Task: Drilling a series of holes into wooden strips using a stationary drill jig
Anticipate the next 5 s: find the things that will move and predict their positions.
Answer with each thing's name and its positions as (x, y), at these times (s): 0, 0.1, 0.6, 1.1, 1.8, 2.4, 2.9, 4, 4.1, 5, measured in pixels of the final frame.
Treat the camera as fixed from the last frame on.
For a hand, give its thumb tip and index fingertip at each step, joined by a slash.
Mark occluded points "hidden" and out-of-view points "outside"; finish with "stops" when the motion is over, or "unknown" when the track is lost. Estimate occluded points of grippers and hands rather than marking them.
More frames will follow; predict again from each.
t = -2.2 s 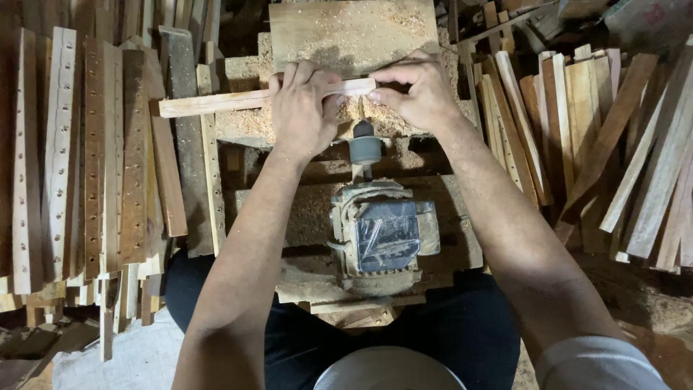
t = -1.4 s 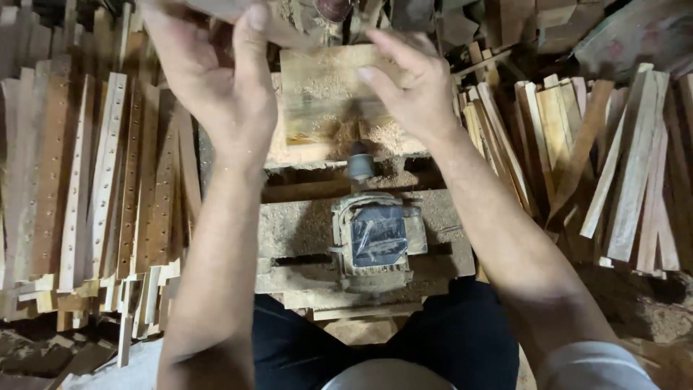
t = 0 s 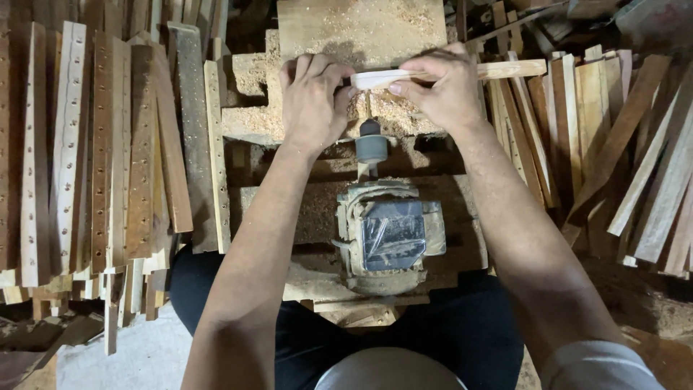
pale pinkish wooden strip: (449, 75) (450, 75) (449, 75) (449, 76) (436, 73) (431, 76) (431, 75) (418, 72) (416, 73) (411, 77)
left hand: (352, 89)/(350, 74) (352, 90)/(350, 76) (351, 90)/(348, 73) (350, 92)/(349, 77) (337, 91)/(333, 76) (347, 91)/(339, 74) (348, 92)/(340, 75) (337, 88)/(329, 75) (349, 86)/(332, 73) (344, 94)/(338, 76)

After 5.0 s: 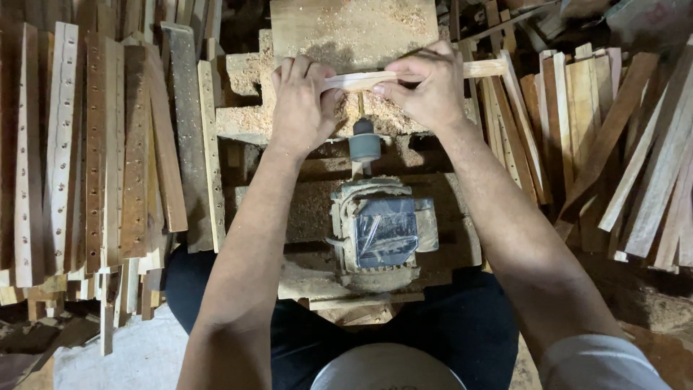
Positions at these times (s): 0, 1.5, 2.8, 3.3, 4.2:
pale pinkish wooden strip: (403, 76) (384, 78) (369, 78) (369, 80) (359, 79)

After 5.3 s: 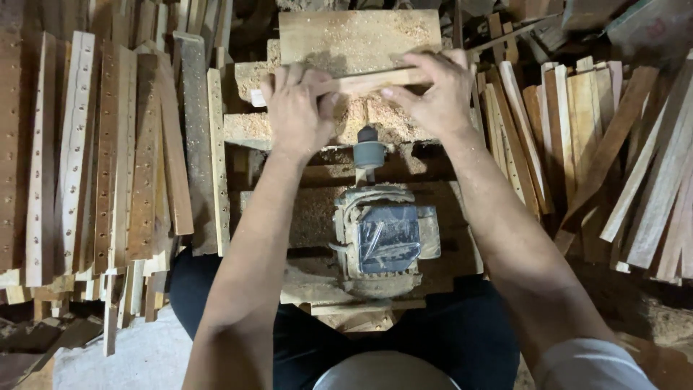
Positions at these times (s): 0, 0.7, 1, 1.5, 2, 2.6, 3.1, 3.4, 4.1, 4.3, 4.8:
pale pinkish wooden strip: (357, 83) (345, 87) (344, 88) (337, 83) (327, 88) (324, 89) (324, 91) (323, 92) (308, 92) stops
right hand: (384, 93)/(402, 58) (385, 93)/(395, 71) (385, 94)/(395, 71) (388, 89)/(396, 61) (382, 94)/(391, 69) stops

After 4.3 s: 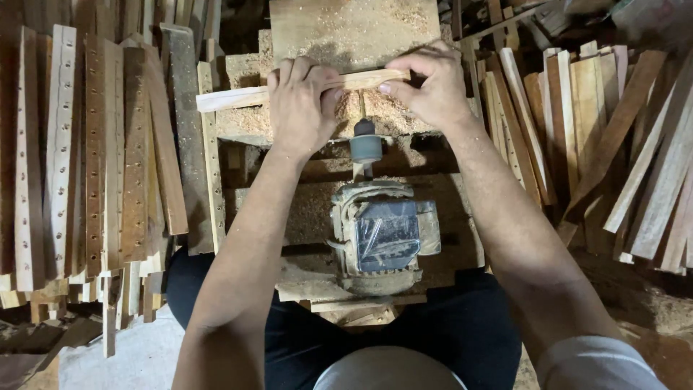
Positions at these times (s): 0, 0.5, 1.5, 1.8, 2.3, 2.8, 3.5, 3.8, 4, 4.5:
pale pinkish wooden strip: (303, 89) (303, 92) (286, 91) (286, 93) (285, 93) (269, 92) (268, 96) stops
right hand: (383, 86)/(388, 65) (383, 90)/(389, 68) (380, 89)/(381, 66) (380, 90)/(384, 66) (382, 94)/(386, 67) (375, 90)/(373, 67) stops

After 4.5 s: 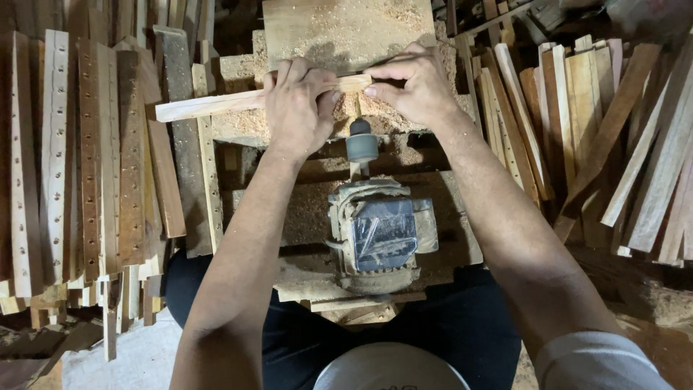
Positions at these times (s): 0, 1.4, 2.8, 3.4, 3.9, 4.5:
pale pinkish wooden strip: (263, 99) (9, 188) hidden hidden hidden hidden
light yellow wooden strip: hidden hidden hidden outside (433, 79) (406, 72)
dark brown wooden strip: (611, 135) hidden (613, 139) (620, 128) (628, 116) (628, 116)
left hand: (336, 94)/(333, 82) outside (540, 203)/(544, 172) (570, 173)/(551, 159) (344, 95)/(352, 74) (321, 78)/(319, 61)
right hand: (368, 93)/(368, 69) (1, 120)/(20, 94) (597, 144)/(623, 144) (687, 93)/(663, 93) (455, 79)/(455, 97) (394, 78)/(394, 62)

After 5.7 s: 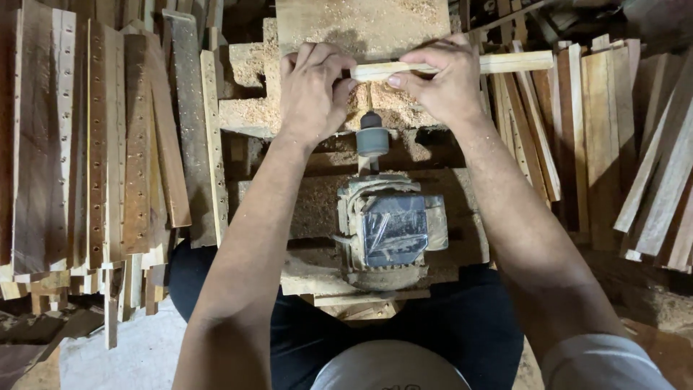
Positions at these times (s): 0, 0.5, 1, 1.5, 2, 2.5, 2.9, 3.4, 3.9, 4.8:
light yellow wooden strip: (452, 66) (451, 67) (439, 66) (435, 69) (418, 66) (415, 69) (415, 71) (401, 68) (399, 69) (386, 68)

